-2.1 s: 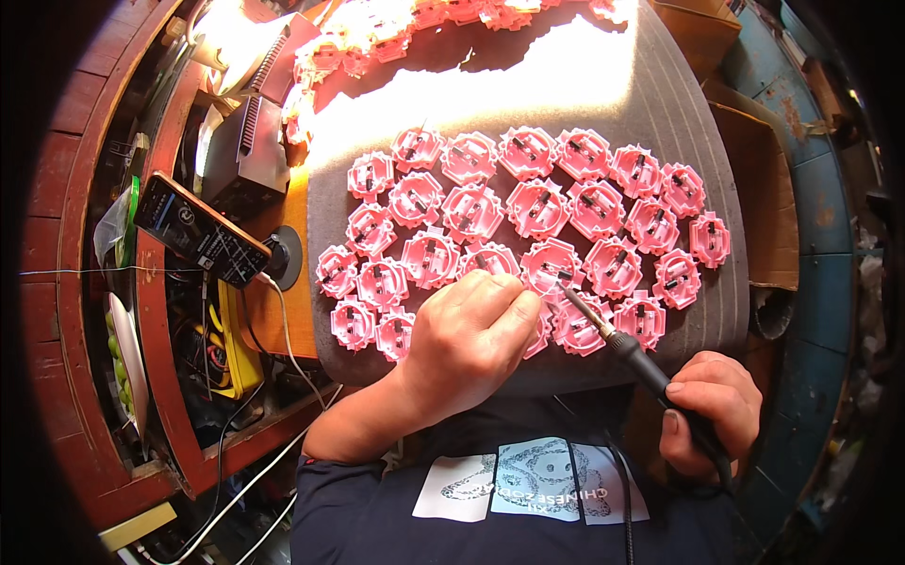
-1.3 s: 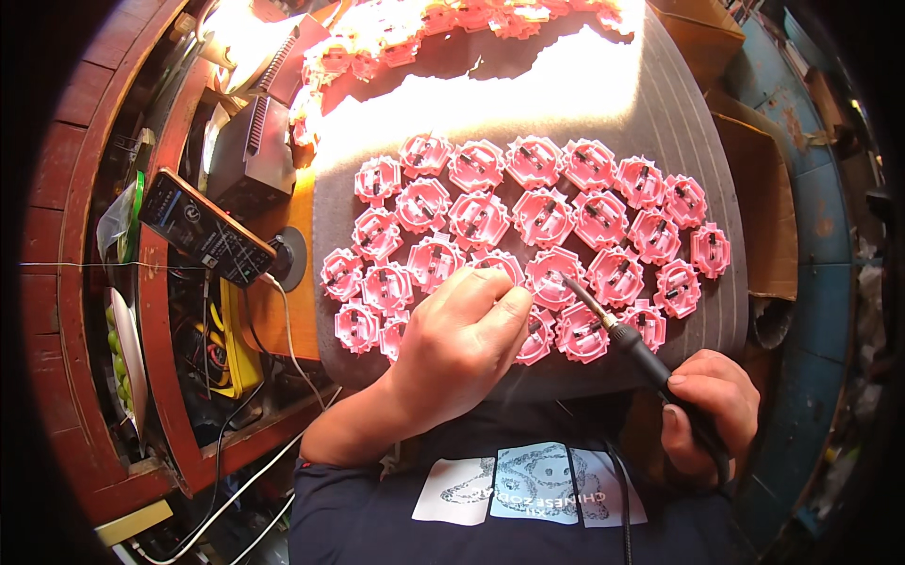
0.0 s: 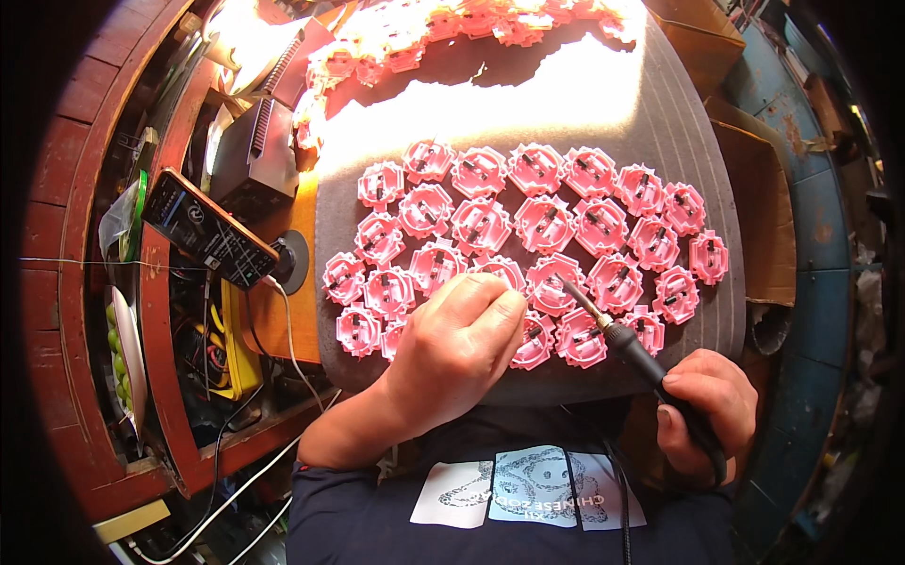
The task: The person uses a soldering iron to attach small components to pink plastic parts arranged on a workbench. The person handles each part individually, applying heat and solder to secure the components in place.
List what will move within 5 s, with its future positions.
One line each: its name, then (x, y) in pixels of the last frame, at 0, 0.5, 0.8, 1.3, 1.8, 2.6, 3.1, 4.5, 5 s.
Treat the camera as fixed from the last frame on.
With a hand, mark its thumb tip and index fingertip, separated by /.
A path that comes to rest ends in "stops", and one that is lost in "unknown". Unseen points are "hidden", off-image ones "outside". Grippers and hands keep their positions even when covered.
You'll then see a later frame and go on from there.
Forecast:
black soldering iron: (646, 366) (635, 376) (634, 377) (620, 376) (602, 376) (604, 363) (598, 360) stops
thin solder wire: (533, 292) (533, 299) (534, 297) (488, 310) (495, 304) (488, 287) (492, 282) stops
left hand: (513, 316)/(521, 299) (514, 325)/(525, 310) (515, 322)/(523, 307) (472, 333)/(479, 316) (481, 330)/(490, 308) (476, 310)/(478, 294) stops
right hand: (645, 414)/(666, 382) (636, 417)/(655, 390) (636, 418)/(653, 390) (621, 421)/(641, 389) (609, 417)/(624, 387) (606, 412)/(624, 376) (601, 404)/(614, 372) stops

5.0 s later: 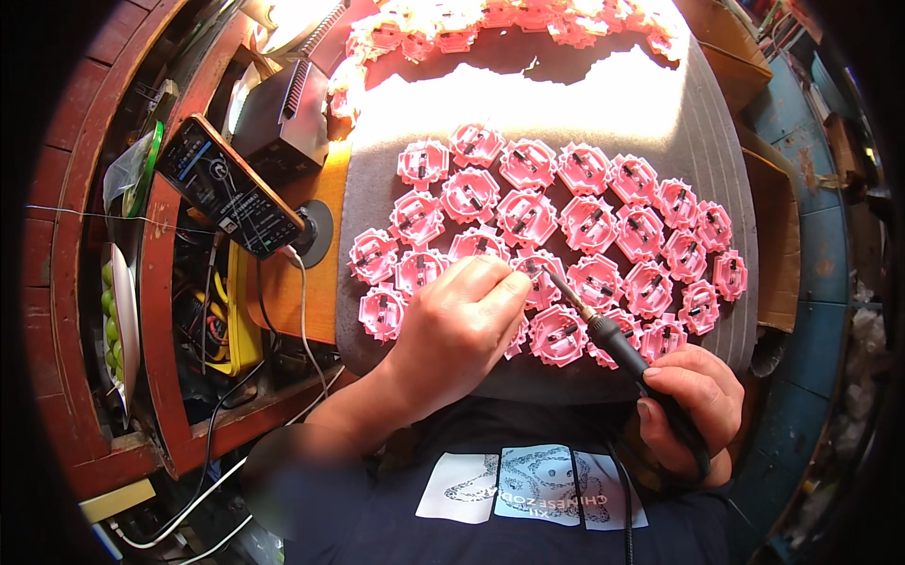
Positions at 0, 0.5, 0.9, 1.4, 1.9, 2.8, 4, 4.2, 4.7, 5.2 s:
black soldering iron: (631, 362) (634, 378) (628, 377) (625, 376) (630, 377) (638, 367) (590, 340) (589, 341) (594, 339) (580, 341)
thin solder wire: (536, 275) (521, 299) (524, 297) (525, 291) (502, 299) (396, 270) (478, 265) (480, 265) (470, 271) (468, 269)
left hand: (515, 300)/(523, 283) (502, 322)/(512, 305) (506, 318)/(513, 306) (507, 313)/(515, 300) (487, 315)/(491, 301) (386, 282)/(379, 272) (462, 290)/(464, 276) (463, 290)/(466, 275) (455, 292)/(455, 279) (449, 293)/(451, 278)
right hand: (633, 403)/(651, 373) (636, 417)/(653, 389) (631, 415)/(645, 387) (629, 413)/(643, 389) (632, 417)/(649, 389) (640, 421)/(660, 389) (594, 387)/(606, 351) (594, 386)/(604, 350) (598, 388)/(609, 351) (584, 391)/(594, 350)

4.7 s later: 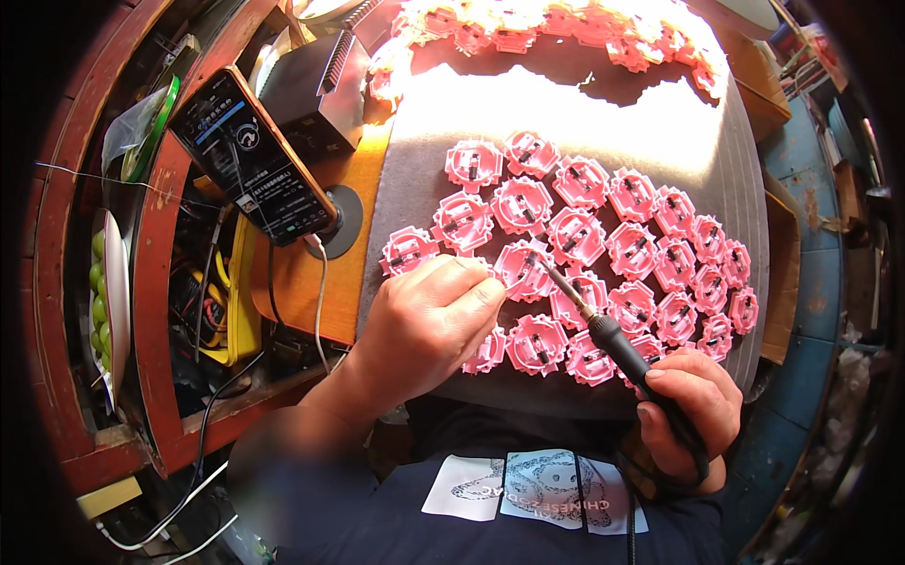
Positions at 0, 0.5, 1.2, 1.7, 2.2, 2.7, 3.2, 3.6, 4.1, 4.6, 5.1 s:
black soldering iron: (632, 363) (620, 365) (614, 370) (611, 371) (631, 372) (625, 375) (624, 376) (634, 373) (705, 360) (688, 310) (678, 317)
thin solder wire: (513, 284) (510, 281) (510, 285) (511, 281) (506, 290) (521, 294) (522, 289) (489, 302) (356, 297) (557, 230) (567, 249)
left hand: (493, 303)/(499, 291) (486, 303)/(494, 290) (487, 304)/(493, 293) (490, 300)/(496, 288) (487, 312)/(491, 298) (498, 318)/(505, 303) (499, 313)/(506, 299) (472, 314)/(474, 302) (351, 302)/(327, 296) (529, 258)/(542, 242) (533, 274)/(550, 256)
right hand: (629, 409)/(648, 377) (616, 411)/(636, 375) (611, 412)/(627, 380) (610, 413)/(627, 381) (629, 425)/(648, 390) (626, 422)/(645, 390) (626, 420)/(643, 389) (635, 423)/(653, 391) (724, 413)/(738, 375) (695, 353)/(715, 322) (682, 357)/(701, 328)

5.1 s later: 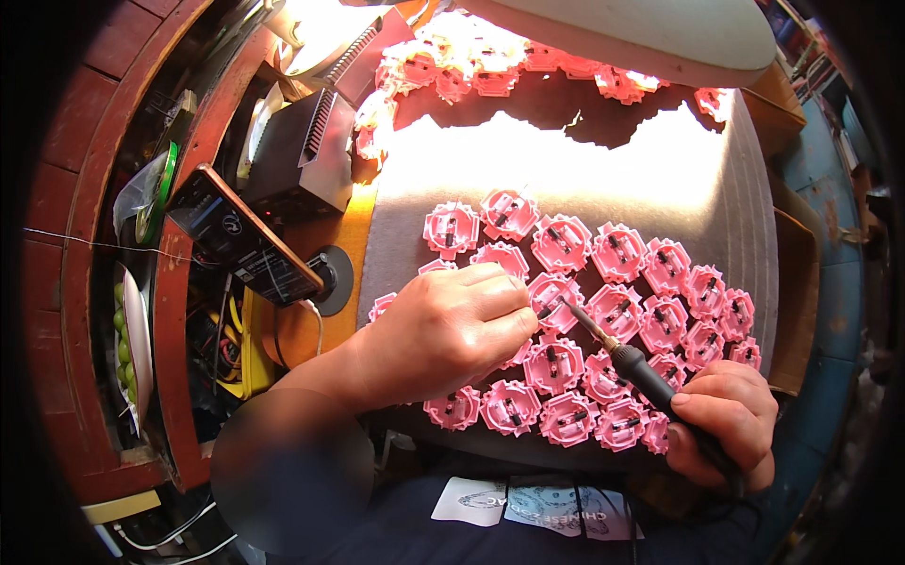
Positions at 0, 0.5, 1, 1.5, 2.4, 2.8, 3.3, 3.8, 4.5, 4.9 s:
thin solder wire: (544, 314) (545, 312) (545, 312) (543, 310) (547, 309) (549, 309) (542, 296) (542, 293) (531, 307) (533, 307)
left hand: (510, 337)/(524, 323) (512, 337)/(524, 320) (514, 334)/(526, 319) (510, 336)/(519, 321) (513, 334)/(525, 320) (515, 335)/(527, 320) (508, 325)/(523, 309) (506, 321)/(525, 304) (498, 335)/(511, 318) (500, 335)/(513, 318)
right hand: (658, 425)/(675, 402) (655, 427)/(672, 403) (654, 429)/(671, 404) (660, 426)/(677, 402) (657, 427)/(672, 403) (656, 428)/(670, 405) (653, 420)/(672, 391) (645, 418)/(664, 389) (642, 424)/(657, 396) (640, 427)/(655, 400)

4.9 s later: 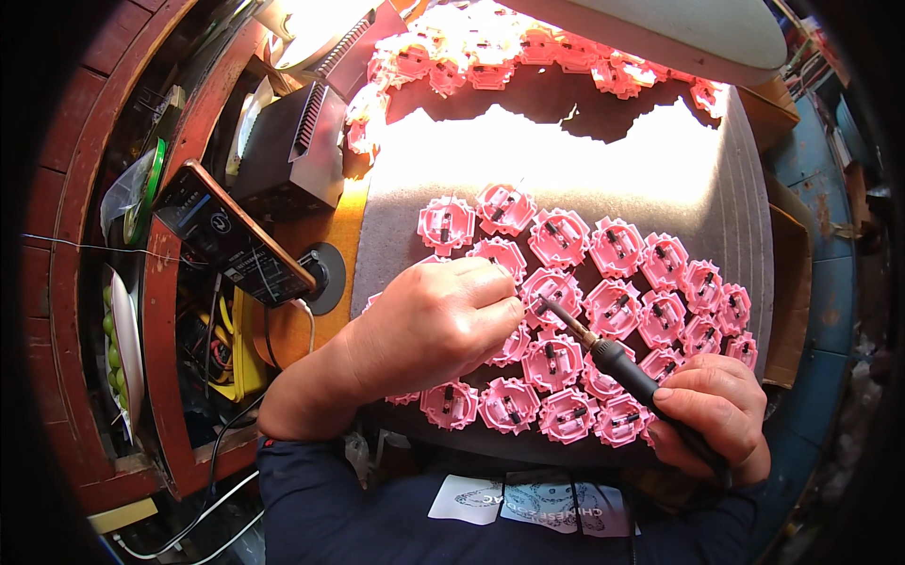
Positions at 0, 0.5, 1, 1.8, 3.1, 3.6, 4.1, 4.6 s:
black soldering iron: (636, 380) (635, 380) (635, 381) (637, 383) (664, 326) (656, 327) stops
thin solder wire: (529, 304) (529, 301) (532, 299) (513, 279) (550, 257) stops
left hand: (496, 332)/(509, 315) (499, 328)/(510, 312) (499, 328)/(513, 311) (485, 293)/(491, 283) (520, 280)/(534, 267) (514, 279)/(522, 268) (515, 278)/(525, 265) (516, 277)/(527, 262)
right hand: (640, 422)/(656, 395) (639, 422)/(655, 395) (641, 420)/(655, 393) (643, 420)/(657, 394) (672, 371)/(688, 344) (666, 368)/(679, 344) stops

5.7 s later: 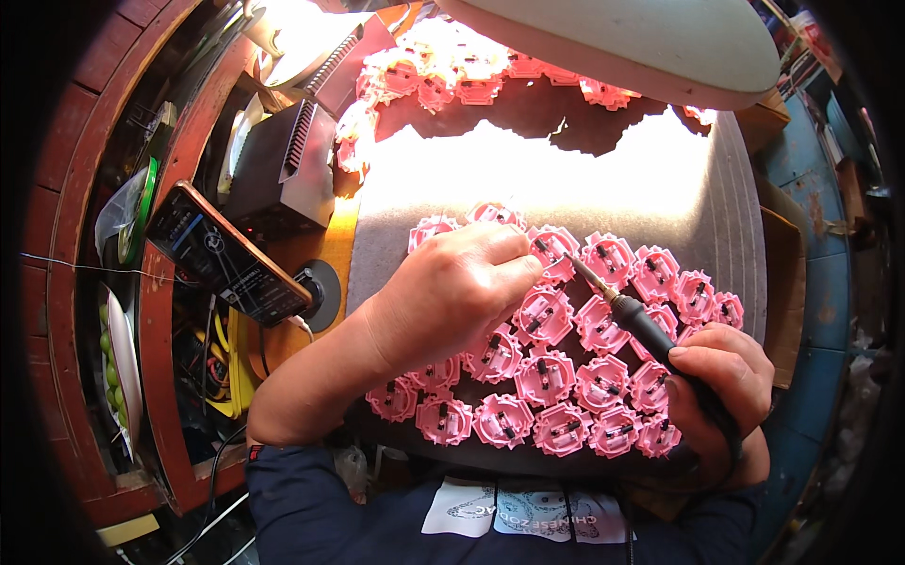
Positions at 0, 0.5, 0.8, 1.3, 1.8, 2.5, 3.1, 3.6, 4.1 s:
black soldering iron: (653, 338) (655, 332) (649, 326) (642, 324) (642, 325) (688, 340) stops
thin solder wire: (550, 263) (545, 253) (542, 249) (542, 249) (544, 244) (520, 252) (606, 255) stops
left hand: (521, 287)/(530, 276) (511, 278)/(523, 267) (512, 269)/(523, 259) (511, 270)/(523, 259) (508, 266)/(523, 255) (497, 265)/(502, 257) (571, 278)/(581, 268) stops
right hand: (663, 374)/(676, 354) (661, 376)/(677, 350) (653, 373)/(669, 343) (647, 370)/(663, 340) (647, 370)/(663, 340) (690, 391)/(714, 361) (694, 378)/(716, 355) (690, 376)/(709, 352) (690, 376)/(708, 353)

